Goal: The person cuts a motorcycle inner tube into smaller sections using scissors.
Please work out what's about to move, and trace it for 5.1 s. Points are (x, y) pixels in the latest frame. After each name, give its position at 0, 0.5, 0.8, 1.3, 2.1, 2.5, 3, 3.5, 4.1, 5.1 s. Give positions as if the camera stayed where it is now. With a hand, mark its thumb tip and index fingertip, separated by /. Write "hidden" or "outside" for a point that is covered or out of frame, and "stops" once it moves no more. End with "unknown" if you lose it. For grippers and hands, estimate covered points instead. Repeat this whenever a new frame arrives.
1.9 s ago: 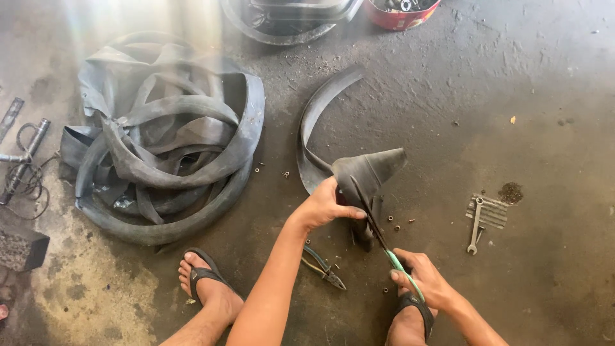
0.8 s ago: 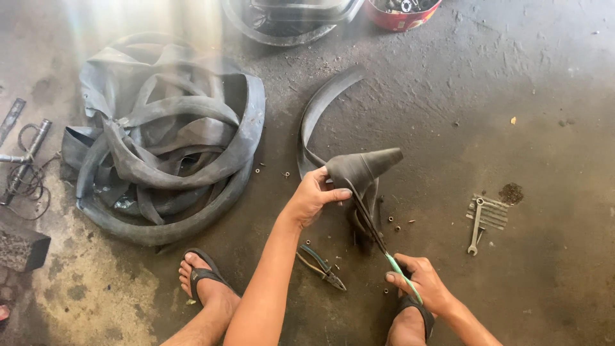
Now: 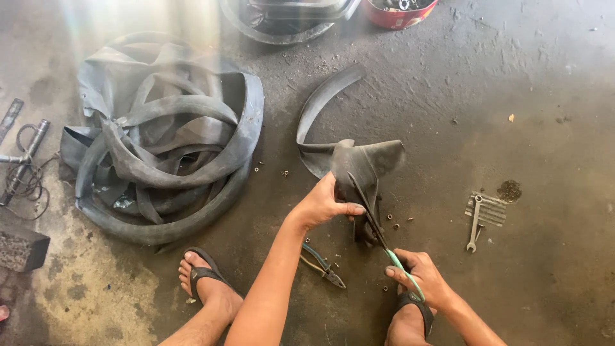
green-handled scissors: (383, 245) (386, 246) (388, 246) (390, 245) (393, 244) (394, 245) (393, 245) (391, 248) (396, 245) (396, 246)
dark gray rubber inner tube piece: (356, 170) (356, 165) (357, 165) (361, 172) (364, 171) (363, 170) (362, 170) (359, 168) (366, 170) (370, 171)
left hand: (366, 214)/(354, 150) (352, 190)/(352, 161) (352, 188)/(354, 160) (363, 203)/(363, 171) (373, 214)/(369, 172) (373, 212)/(367, 170) (370, 209)/(365, 170) (359, 199)/(356, 162) (374, 204)/(364, 156) (382, 212)/(367, 158)
right hand: (385, 270)/(401, 271) (387, 271)/(404, 274) (391, 273)/(408, 274) (396, 273)/(398, 269) (404, 272)/(399, 259) (398, 268)/(410, 268) (396, 268)/(415, 269) (394, 276)/(407, 275) (398, 269)/(411, 269) (396, 264)/(400, 267)

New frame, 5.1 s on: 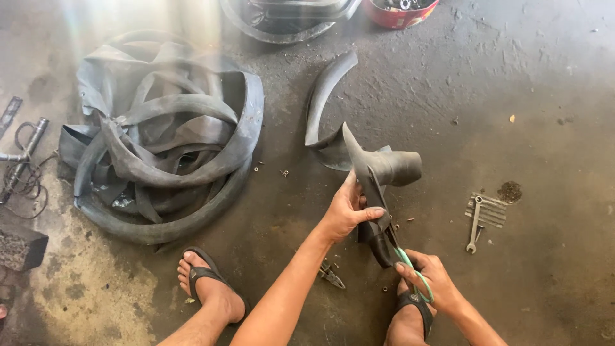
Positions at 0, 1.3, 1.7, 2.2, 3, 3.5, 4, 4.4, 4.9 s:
green-handled scissors: (396, 247) (394, 254) (391, 257) stops
dark gray rubber inner tube piece: (370, 172) (355, 177) (356, 177) (361, 183) (362, 182) (368, 187) (366, 185) (357, 178) (365, 184)
left hand: (382, 213)/(367, 159) (344, 194)/(347, 180) (353, 207)/(352, 182) (362, 221)/(364, 184) (359, 221)/(362, 180) (365, 230)/(369, 184) (365, 221)/(366, 187) (355, 208)/(355, 181) (364, 222)/(364, 180)
right hand: (396, 265)/(400, 268) (400, 283)/(409, 279) (400, 289)/(406, 280) (401, 286)/(396, 277) (391, 283)/(401, 283) (390, 280)/(402, 284) (389, 282)/(402, 283) (390, 287)/(394, 269) (391, 282)/(398, 280)

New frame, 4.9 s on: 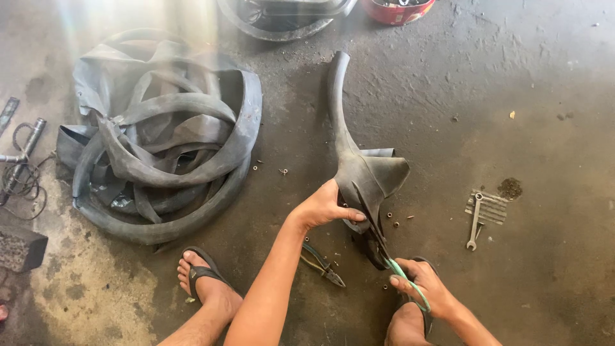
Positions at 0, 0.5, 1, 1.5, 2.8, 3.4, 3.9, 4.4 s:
left hand: (363, 220)/(364, 177) (361, 221)/(363, 176) (366, 226)/(366, 180) (356, 197)/(354, 176) (370, 221)/(366, 177) (371, 221)/(368, 178) (352, 192)/(350, 177) (367, 218)/(366, 176)
right hand: (391, 280)/(397, 278) (387, 279)/(396, 278) (389, 276)/(399, 282) (389, 278)/(404, 277) (390, 277)/(391, 266) (388, 274)/(396, 278) (388, 276)/(404, 279) (392, 279)/(398, 275)

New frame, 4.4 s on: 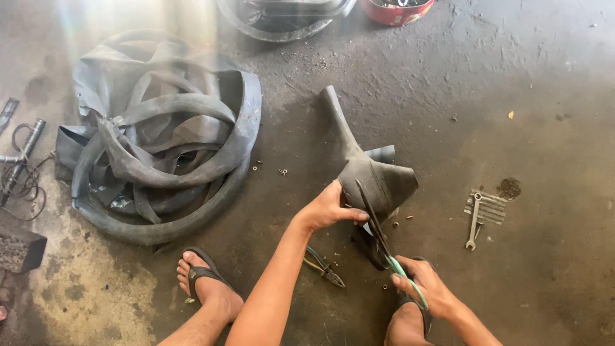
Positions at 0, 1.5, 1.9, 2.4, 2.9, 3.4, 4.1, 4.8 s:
left hand: (366, 218)/(366, 176) (367, 223)/(368, 178) (366, 217)/(367, 179) (365, 214)/(362, 174) (364, 217)/(363, 173) (350, 199)/(348, 169) (362, 218)/(363, 179) (360, 212)/(361, 182)

